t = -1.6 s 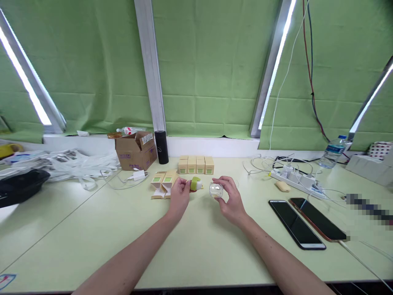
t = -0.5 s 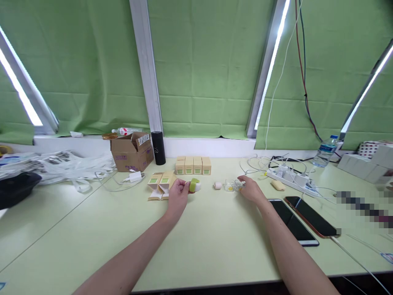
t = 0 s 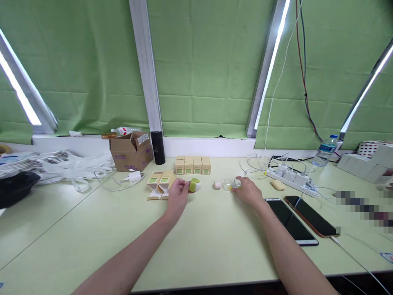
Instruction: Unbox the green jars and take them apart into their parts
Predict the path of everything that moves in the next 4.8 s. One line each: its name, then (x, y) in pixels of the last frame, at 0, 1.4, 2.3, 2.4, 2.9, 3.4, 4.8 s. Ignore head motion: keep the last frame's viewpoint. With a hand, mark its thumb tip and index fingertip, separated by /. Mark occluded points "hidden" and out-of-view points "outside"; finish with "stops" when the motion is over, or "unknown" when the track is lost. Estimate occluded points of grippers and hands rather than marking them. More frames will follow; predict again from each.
green jar base: (192, 188) (193, 188) (191, 186) (192, 186) (200, 189) (207, 186) (201, 184)
left hand: (192, 180)/(186, 185) (192, 180)/(187, 186) (193, 185)/(188, 187) (193, 186)/(189, 187) (199, 189)/(194, 187) (196, 193)/(197, 179) (194, 187)/(196, 181)
right hand: (234, 188)/(236, 179) (230, 187)/(228, 179) (205, 191)/(204, 176) (198, 193)/(198, 177) (198, 193)/(200, 181) (198, 193)/(203, 177) (200, 188)/(200, 182)

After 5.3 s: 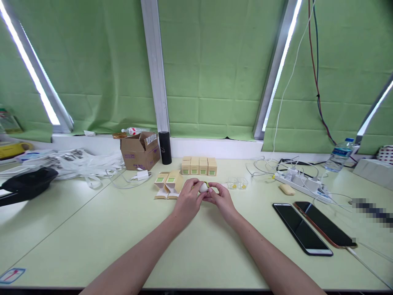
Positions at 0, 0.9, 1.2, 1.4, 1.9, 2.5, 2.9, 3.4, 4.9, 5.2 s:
green jar base: (209, 189) hidden hidden hidden (208, 189) (209, 187) (209, 186) (203, 195) (210, 205) (214, 196)
white jar insert: (203, 188) (207, 192) (208, 192) (208, 192) (204, 189) (194, 177) (191, 178) (193, 175) (214, 185) (214, 185)
left hand: (203, 191)/(206, 184) (206, 195)/(212, 189) (207, 195)/(212, 187) (205, 194)/(211, 189) (202, 192)/(207, 185) (194, 179)/(194, 174) (188, 177)/(191, 176) (190, 174)/(191, 173) (208, 176)/(210, 175) (199, 190)/(209, 182)
right hand: (208, 187)/(207, 184) (208, 191)/(204, 187) (209, 191)/(204, 186) (208, 191)/(203, 187) (207, 193)/(202, 184) (211, 193)/(211, 182) (210, 190)/(212, 182) (206, 203)/(204, 192) (216, 215)/(210, 201) (217, 205)/(216, 192)

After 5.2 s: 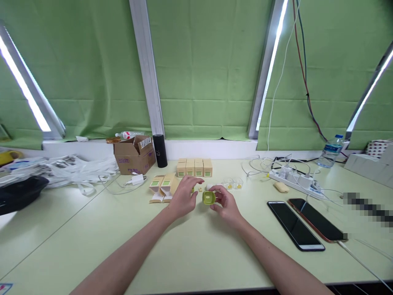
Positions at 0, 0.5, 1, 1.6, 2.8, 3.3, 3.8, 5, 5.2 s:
left hand: (194, 192)/(204, 183) (202, 199)/(204, 190) (202, 195)/(206, 205) (202, 197)/(202, 189) (201, 197)/(201, 200) (202, 196)/(202, 198) (206, 202)/(206, 188) (208, 204)/(210, 195) (208, 203)/(210, 196)
right hand: (212, 207)/(211, 193) (211, 199)/(214, 186) (208, 203)/(209, 190) (210, 203)/(210, 191) (209, 204)/(209, 192) (209, 203)/(207, 191) (210, 204)/(209, 187) (214, 198)/(210, 201) (214, 198)/(210, 201)

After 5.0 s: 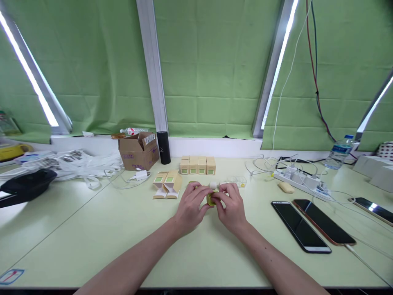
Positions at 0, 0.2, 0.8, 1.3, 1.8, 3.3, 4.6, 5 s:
green jar base: (211, 199) (211, 199) (211, 196) (200, 185) (188, 176) (184, 184) stops
small yellow jar piece: hidden hidden hidden (221, 186) (215, 182) (207, 187) stops
left hand: (211, 202)/(213, 193) (211, 200)/(214, 193) (209, 199)/(212, 189) (201, 190)/(200, 179) (186, 175)/(188, 180) (183, 185)/(183, 191) (184, 190)/(187, 180) (190, 189)/(195, 176)
right hand: (217, 195)/(213, 198) (218, 196)/(213, 198) (219, 197)/(213, 198) (227, 191)/(224, 190) (216, 179)/(214, 181) (211, 185)/(206, 187) (211, 193)/(206, 194) (209, 191)/(205, 193)

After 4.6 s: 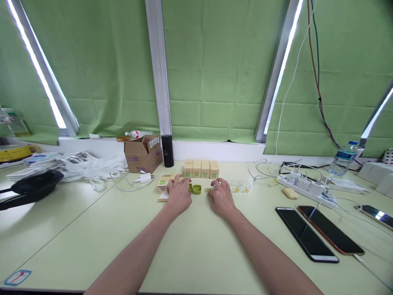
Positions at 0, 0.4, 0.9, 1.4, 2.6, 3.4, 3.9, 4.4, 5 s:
left hand: (188, 193)/(191, 184) (194, 193)/(198, 180) (195, 191)/(198, 179) (205, 192)/(205, 190) (209, 205)/(210, 209) (215, 189)/(215, 188) (215, 189)/(215, 189) (215, 189)/(216, 184) (183, 181)/(185, 185)
right hand: (215, 197)/(210, 198) (213, 195)/(209, 197) (232, 181)/(227, 179) (228, 182)/(224, 182) (236, 183)/(232, 178) (229, 191)/(224, 186) (228, 191)/(224, 184) (229, 188)/(225, 179) (222, 174)/(219, 167)

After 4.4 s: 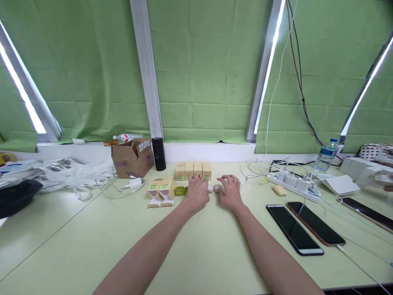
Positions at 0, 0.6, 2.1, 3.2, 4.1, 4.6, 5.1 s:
small tan box with green label: (207, 173) (207, 173) (209, 193) (204, 201) (202, 206) (202, 201) (205, 203)
left hand: (207, 191)/(208, 186) (174, 185)/(176, 189) (206, 193)/(202, 185) (206, 209)/(199, 195) (194, 209)/(192, 192) (205, 210)/(195, 195) (205, 211)/(205, 197)
right hand: (221, 190)/(217, 181) (215, 176)/(211, 169) (215, 188)/(216, 182) (211, 200)/(213, 187) (214, 194)/(215, 193) (214, 197)/(212, 194) (211, 201)/(209, 192)

